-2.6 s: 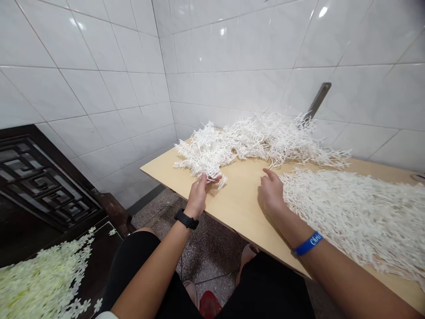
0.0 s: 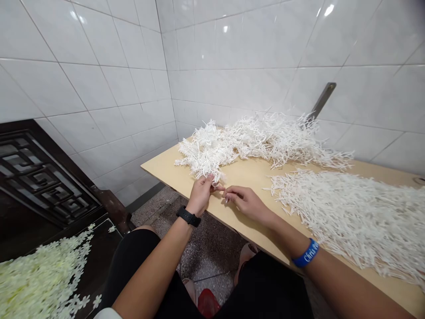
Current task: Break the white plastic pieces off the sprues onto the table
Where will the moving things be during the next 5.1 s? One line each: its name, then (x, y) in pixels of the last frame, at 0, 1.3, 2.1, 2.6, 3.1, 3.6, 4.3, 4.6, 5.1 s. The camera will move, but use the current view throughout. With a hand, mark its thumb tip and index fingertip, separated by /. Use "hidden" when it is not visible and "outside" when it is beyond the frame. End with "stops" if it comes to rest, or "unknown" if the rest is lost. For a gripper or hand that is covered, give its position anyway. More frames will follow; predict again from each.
small white plastic sprig: (218, 184) (224, 188) (228, 184) (216, 183) (222, 187) (215, 182) (214, 184) (215, 182) (220, 184)
left hand: (212, 171)/(215, 181) (225, 185)/(223, 188) (226, 183)/(238, 189) (213, 174)/(220, 182) (225, 182)/(233, 183) (213, 173)/(221, 180) (214, 175)/(222, 185) (216, 174)/(226, 179) (222, 179)/(230, 177)
right hand: (228, 196)/(223, 202) (224, 191)/(230, 196) (226, 189)/(228, 198) (225, 196)/(232, 207) (225, 189)/(227, 187) (229, 195)/(242, 205) (219, 202)/(226, 215) (236, 191)/(232, 195) (218, 199)/(217, 198)

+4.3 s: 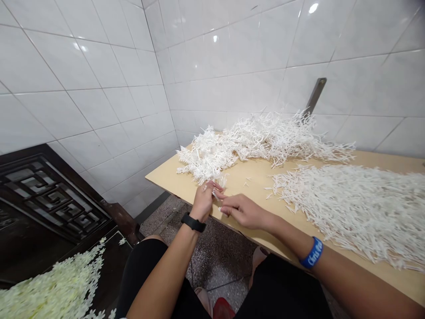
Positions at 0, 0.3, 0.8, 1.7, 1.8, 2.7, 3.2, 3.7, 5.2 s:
small white plastic sprig: (215, 189) (216, 187) (221, 188) (207, 182) (209, 181) (224, 184) hidden hidden hidden
white plastic sprue cluster: hidden hidden hidden hidden hidden hidden hidden (229, 181) (244, 183)
left hand: (215, 180)/(223, 188) (216, 179)/(227, 183) (222, 184)/(231, 180) (208, 178)/(216, 184) (208, 178)/(216, 185) (210, 180)/(218, 182) (222, 188)/(218, 177) (220, 190)/(222, 186) (241, 148)/(244, 153)
right hand: (221, 206)/(229, 218) (237, 194)/(234, 198) (221, 203)/(219, 203) (230, 194)/(228, 181) (243, 186)/(241, 175) (231, 183)/(234, 190) (241, 177)/(243, 194) (253, 168)/(251, 177) (238, 183)/(250, 195)

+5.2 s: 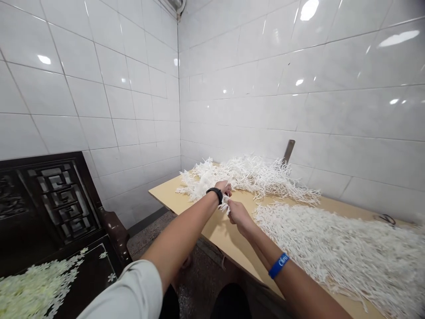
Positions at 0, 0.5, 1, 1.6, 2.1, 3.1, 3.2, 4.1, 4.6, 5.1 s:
white plastic sprue cluster: (224, 205) (250, 230) (244, 237) (235, 244) (244, 231) (241, 230) (238, 232) (244, 232) stops
left hand: (228, 179)/(230, 183) (241, 186)/(238, 191) (242, 224)/(246, 226) (233, 213)/(231, 219) (242, 219)/(246, 229) (241, 218)/(241, 231) (239, 217)/(240, 229) (244, 221)/(246, 230) (235, 215)/(238, 212) (236, 214)/(233, 225)
right hand: (221, 204)/(228, 214) (252, 221)/(250, 229) (244, 230)/(239, 231) (238, 232)/(244, 247) (245, 227)/(242, 233) (243, 228)/(241, 235) (241, 230)/(241, 240) (243, 228)/(238, 231) (245, 227)/(243, 233) (246, 227)/(246, 238)

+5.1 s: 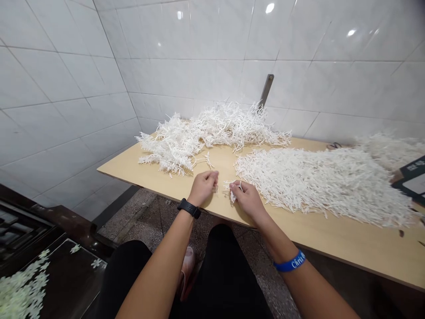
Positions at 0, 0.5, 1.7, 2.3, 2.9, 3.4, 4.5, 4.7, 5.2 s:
white plastic sprue cluster: (231, 191) (236, 190) (238, 193) (239, 194) (227, 193) (231, 187) (239, 182) (283, 154) (248, 173)
left hand: (219, 172)/(217, 185) (233, 184)/(230, 188) (232, 182)/(234, 187) (224, 178)/(230, 178) (222, 174)/(214, 186) (224, 176)/(229, 181) (234, 189)/(230, 197) (231, 187)/(231, 195) (227, 180)/(229, 183)
right hand: (232, 183)/(232, 193) (236, 179)/(232, 187) (240, 182)/(236, 191) (242, 183)/(234, 183) (235, 183)/(226, 183) (237, 175)/(233, 173) (257, 163)/(251, 164) (282, 146)/(275, 149) (242, 172)/(243, 168)

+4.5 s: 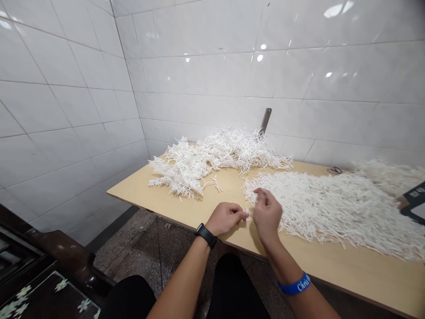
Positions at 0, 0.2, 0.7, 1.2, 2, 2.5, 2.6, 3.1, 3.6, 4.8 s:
white plastic sprue cluster: (252, 207) (294, 181) (260, 199) (263, 202) (268, 205) (265, 204) (260, 204) (254, 207) (263, 204) (274, 208)
left hand: (248, 215)/(244, 224) (245, 213)/(244, 221) (241, 205)/(242, 208) (239, 206)/(240, 207) (250, 219)/(250, 217) (242, 208)/(242, 210) (242, 207)/(240, 207) (232, 200)/(232, 202) (239, 204)/(241, 207) (243, 209)/(246, 206)
right hand: (270, 190)/(263, 190) (293, 174)/(286, 176) (255, 198)/(255, 193) (256, 200)/(257, 196) (259, 200)/(262, 203) (259, 203)/(258, 201) (254, 204)/(252, 201) (247, 207)/(250, 215) (258, 201)/(254, 195) (271, 204)/(267, 201)

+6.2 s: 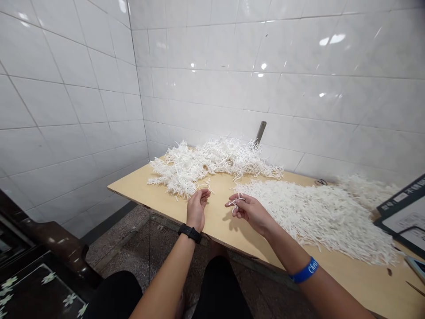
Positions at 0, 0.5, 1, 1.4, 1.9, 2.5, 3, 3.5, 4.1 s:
white plastic sprue cluster: (236, 203) (239, 177) hidden hidden hidden hidden hidden hidden hidden
long branching white plastic sprue: (206, 184) (206, 184) (202, 189) (219, 193) (216, 211) (256, 245) (268, 245) (245, 262) (240, 286)
left hand: (201, 191)/(207, 191) (210, 194)/(214, 196) (202, 194)/(193, 186) (201, 189)/(204, 189) (201, 175)/(205, 178) (222, 186)/(222, 194) (254, 246)/(252, 255) (238, 226)/(241, 239) (212, 259)/(201, 280)
right hand: (234, 199)/(231, 200) (235, 174)/(241, 172) (214, 195)/(215, 199) (241, 207)/(241, 216) (237, 261)/(236, 280) (251, 279)/(240, 278) (241, 285)/(233, 271) (252, 242)/(245, 210) (266, 270)/(279, 288)

